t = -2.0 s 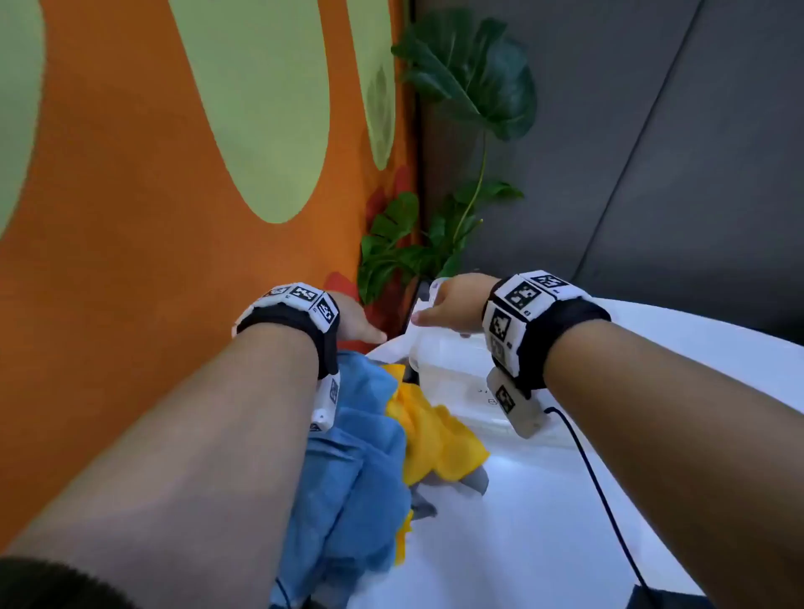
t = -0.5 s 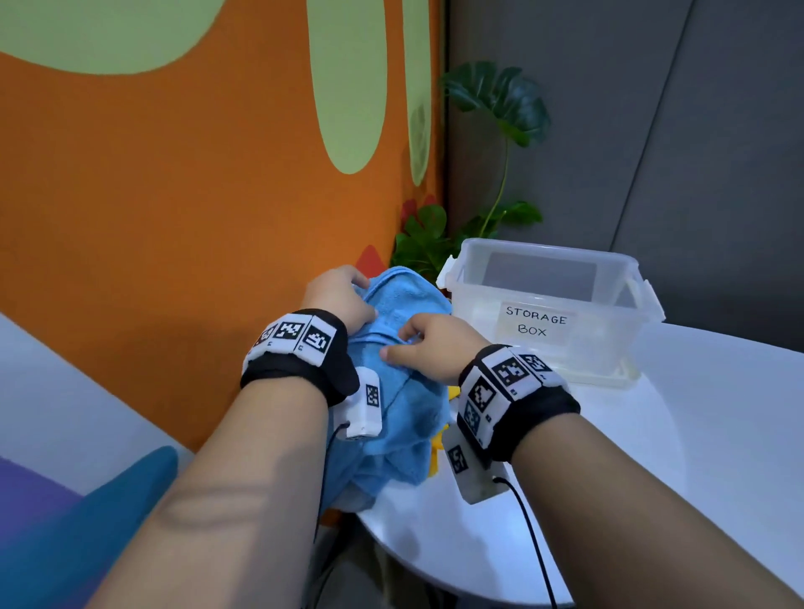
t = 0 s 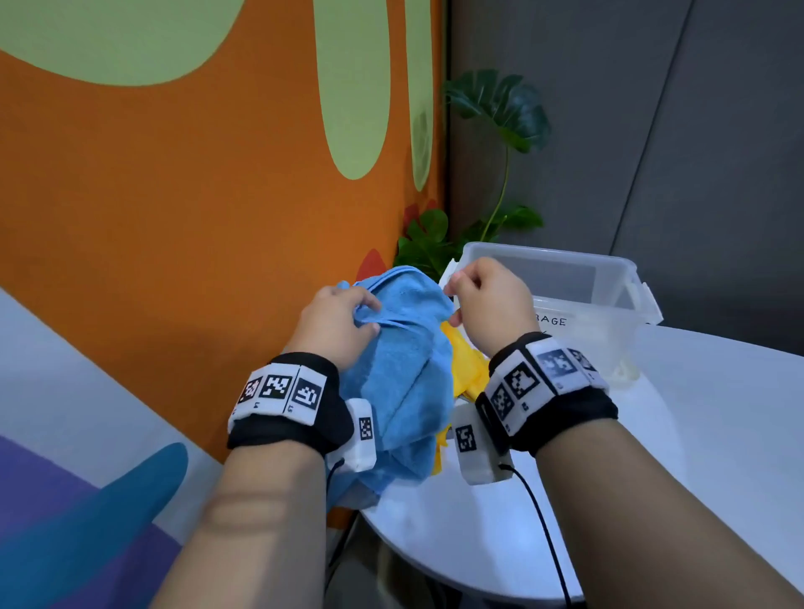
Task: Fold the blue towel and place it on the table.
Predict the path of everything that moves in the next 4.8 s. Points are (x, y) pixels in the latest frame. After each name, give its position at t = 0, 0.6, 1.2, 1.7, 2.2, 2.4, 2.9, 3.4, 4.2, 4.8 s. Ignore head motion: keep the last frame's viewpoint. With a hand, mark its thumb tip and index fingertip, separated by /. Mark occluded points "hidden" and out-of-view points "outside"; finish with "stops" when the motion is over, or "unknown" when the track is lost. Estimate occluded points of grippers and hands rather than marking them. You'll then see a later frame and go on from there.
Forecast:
blue towel: (400, 377) (404, 351) (458, 359) (509, 351) (516, 344) (510, 364) (505, 376) (514, 397) (537, 373) (530, 392)
left hand: (376, 322)/(378, 310) (373, 293)/(373, 276) (436, 304)/(443, 273) (478, 306)/(462, 300) (452, 271)/(429, 280) (442, 312)/(425, 308) (407, 320)/(421, 321) (486, 352)/(487, 330) (472, 373)/(463, 378) (469, 402)/(433, 395)
right hand: (461, 274)/(451, 287) (468, 255)/(465, 258) (513, 315)/(488, 315) (604, 291)/(606, 298) (651, 293)/(656, 303) (649, 316)/(650, 317) (659, 336)/(642, 338) (620, 327)/(586, 323) (637, 286)/(596, 282) (690, 324)/(639, 316)

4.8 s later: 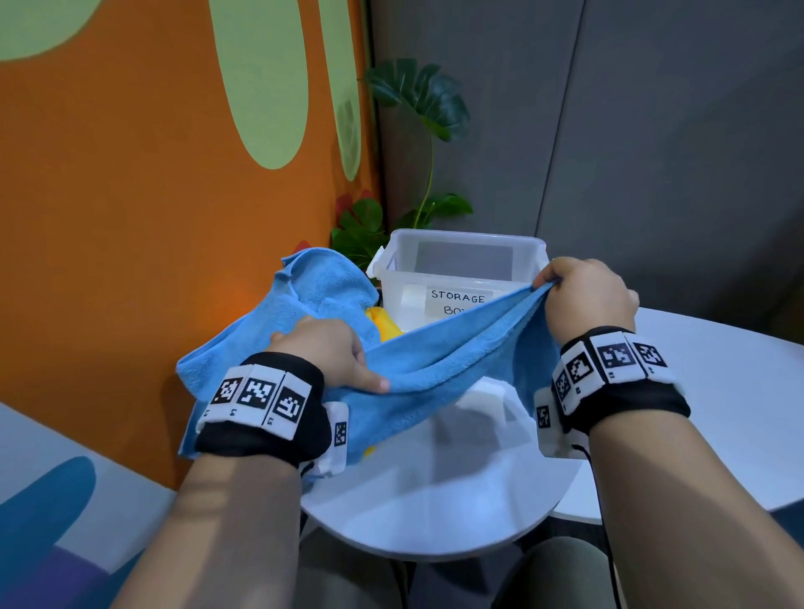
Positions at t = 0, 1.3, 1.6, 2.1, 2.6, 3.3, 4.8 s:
blue towel: (442, 364) (423, 368) (409, 357) (412, 356) (414, 356) (395, 344) (383, 289)
left hand: (389, 380)/(355, 377) (401, 312)/(428, 287) (367, 291)/(395, 277) (368, 284)/(390, 272) (412, 295)/(412, 288) (366, 256)/(383, 247) (211, 196)/(227, 180)
right hand: (575, 290)/(536, 287) (408, 328)/(426, 307) (433, 338)/(431, 311) (427, 306)/(430, 291) (421, 293)/(426, 279) (423, 328)/(448, 343) (542, 259)/(542, 262)

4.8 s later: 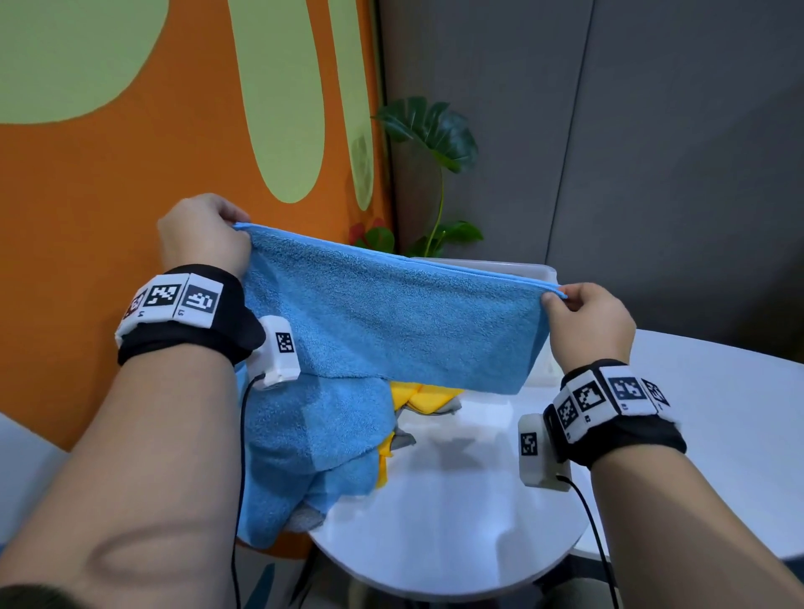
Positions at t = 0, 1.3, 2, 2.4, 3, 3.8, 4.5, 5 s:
blue towel: (396, 320) (452, 412) (415, 312) (411, 363) (437, 366) (405, 353) (395, 350) (429, 336)
left hand: (234, 234)/(250, 218) (401, 302)/(413, 293) (244, 235)/(254, 224) (331, 228)/(344, 215) (437, 288)/(441, 276) (393, 267)/(399, 263) (346, 264)/(353, 259) (355, 278)/(360, 273)
right hand: (552, 290)/(552, 293) (467, 314)/(481, 322) (618, 275)/(600, 255) (530, 260)/(514, 250) (451, 282)/(450, 260) (446, 368)/(439, 346) (457, 363)/(470, 363) (485, 316)/(489, 315)

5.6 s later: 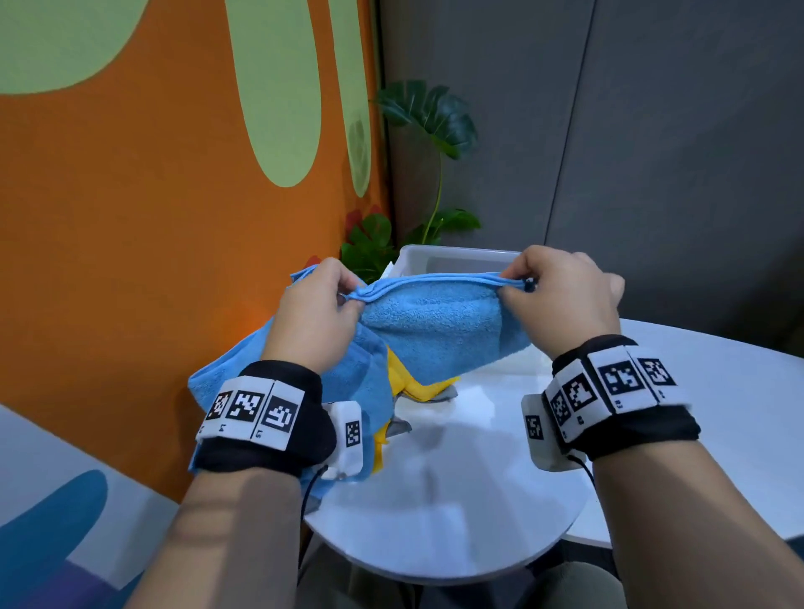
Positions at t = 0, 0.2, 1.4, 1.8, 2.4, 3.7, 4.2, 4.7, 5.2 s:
blue towel: (440, 324) (433, 345) (397, 350) (407, 356) (420, 333) (509, 440) (514, 470) (501, 469) (516, 439)
left hand: (358, 295)/(360, 292) (354, 293)/(367, 283) (389, 256)/(392, 260) (404, 268)/(413, 266) (365, 255)/(367, 252) (441, 346)/(419, 348) (447, 463)/(432, 431) (443, 454)/(447, 420) (426, 377)/(426, 354)
right hand: (516, 281)/(509, 282) (494, 299)/(492, 298) (466, 336)/(459, 340) (417, 300)/(420, 275) (468, 324)/(481, 305) (548, 356)/(567, 373) (544, 452)/(575, 456) (501, 435)/(517, 404) (467, 446)/(508, 416)

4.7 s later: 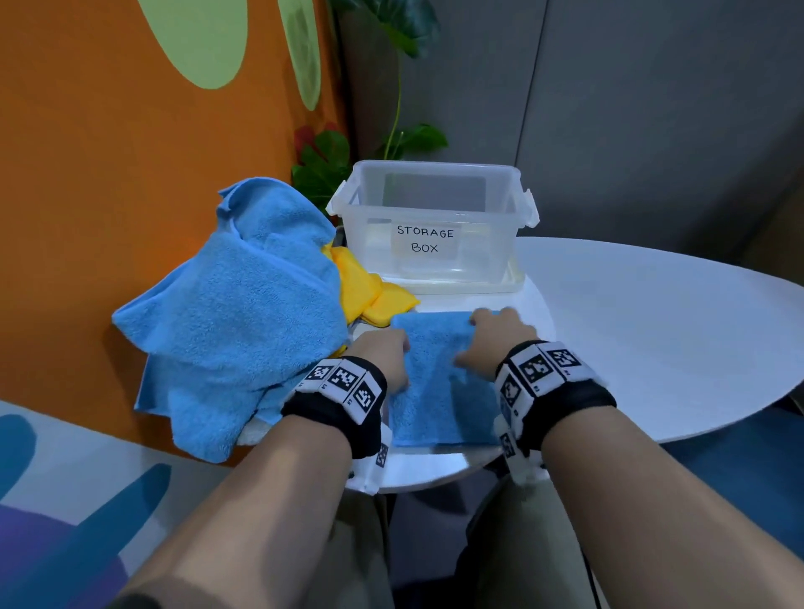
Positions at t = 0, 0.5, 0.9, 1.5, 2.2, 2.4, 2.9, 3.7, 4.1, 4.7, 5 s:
blue towel: (446, 380) (467, 352) (433, 351) stops
blue towel: (239, 308) (239, 308) (271, 305) (250, 304) (302, 244) (328, 224) (404, 273) (369, 255) (366, 253) (334, 228) (335, 223)
left hand: (401, 376)/(406, 343) (378, 298)/(378, 275) (238, 254)/(243, 239) (242, 258)/(243, 244) (243, 131)/(226, 144) (296, 202)/(273, 191) (378, 261)/(378, 245) (293, 231)/(283, 219) (281, 223)/(250, 213) (200, 126)/(181, 121) (167, 119)/(169, 117)
right hand: (460, 353)/(477, 323) (426, 366)/(469, 336) (350, 285)/(352, 282) (287, 248)/(293, 240) (374, 204)/(361, 196) (421, 153)/(393, 150) (435, 149)/(405, 155) (495, 175)/(470, 166) (495, 177)/(488, 176) (493, 213)/(503, 224) (512, 201)/(506, 204)

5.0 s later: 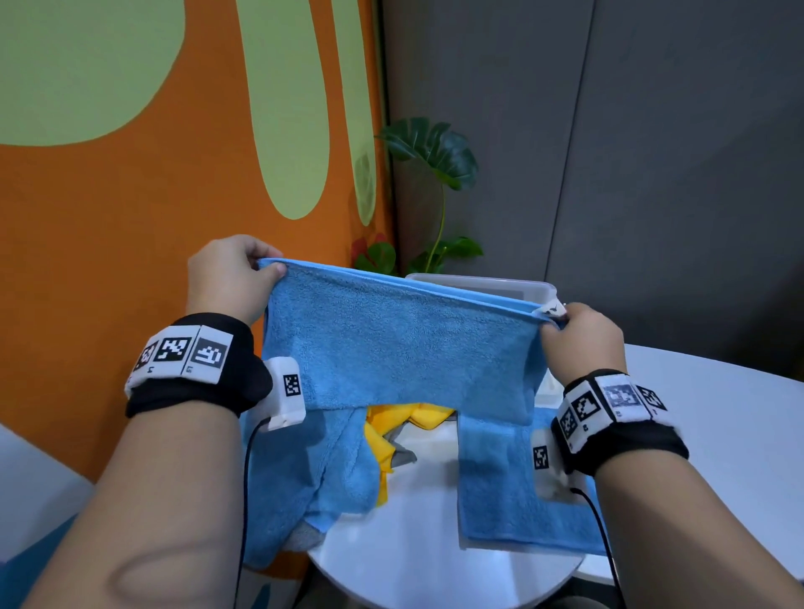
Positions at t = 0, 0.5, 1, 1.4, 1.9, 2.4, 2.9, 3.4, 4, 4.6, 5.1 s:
blue towel: (404, 345) (400, 339) (401, 339) (420, 370) (442, 412) (438, 409) (452, 395) (451, 381) (507, 472) (521, 433) (502, 453)
left hand: (279, 259)/(280, 257) (267, 260)/(260, 261) (264, 264)/(259, 270) (306, 285)/(298, 274) (415, 342)/(411, 322) (405, 333)/(416, 307) (401, 378)/(385, 372) (390, 348)/(371, 333) (459, 426)/(443, 395) (475, 410)/(464, 402) (442, 441)/(438, 451)
right hand: (555, 324)/(549, 326) (558, 300)/(553, 300) (565, 295)/(556, 292) (563, 295)/(552, 285) (456, 337)/(429, 327) (428, 342)/(432, 319) (490, 316)/(476, 322) (506, 342)/(498, 302) (551, 434)/(580, 420) (574, 407)/(588, 416) (533, 425)/(553, 434)

